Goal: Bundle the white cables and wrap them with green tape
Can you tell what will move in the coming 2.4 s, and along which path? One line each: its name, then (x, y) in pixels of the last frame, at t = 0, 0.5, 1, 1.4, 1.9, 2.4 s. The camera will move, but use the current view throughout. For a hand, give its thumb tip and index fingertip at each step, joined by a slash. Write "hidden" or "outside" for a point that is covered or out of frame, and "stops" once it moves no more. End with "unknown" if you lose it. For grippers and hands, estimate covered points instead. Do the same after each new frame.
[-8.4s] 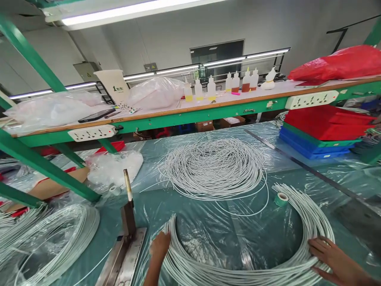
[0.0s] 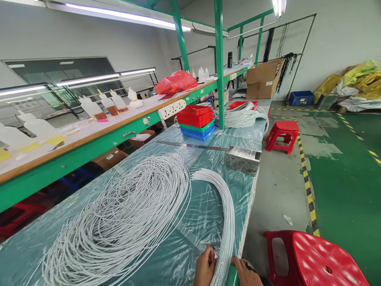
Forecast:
green tape roll: (232, 275) (231, 277) (232, 279) (235, 281) (239, 283) (239, 284)
left hand: (214, 257)/(214, 259) (211, 259)/(217, 262) (215, 278)/(215, 260) (218, 280)/(217, 261) (225, 270)/(226, 272) (216, 267)/(217, 268)
right hand: (242, 277)/(229, 261) (245, 276)/(225, 261) outside/(227, 261) outside/(230, 265) outside/(232, 270) outside/(232, 267)

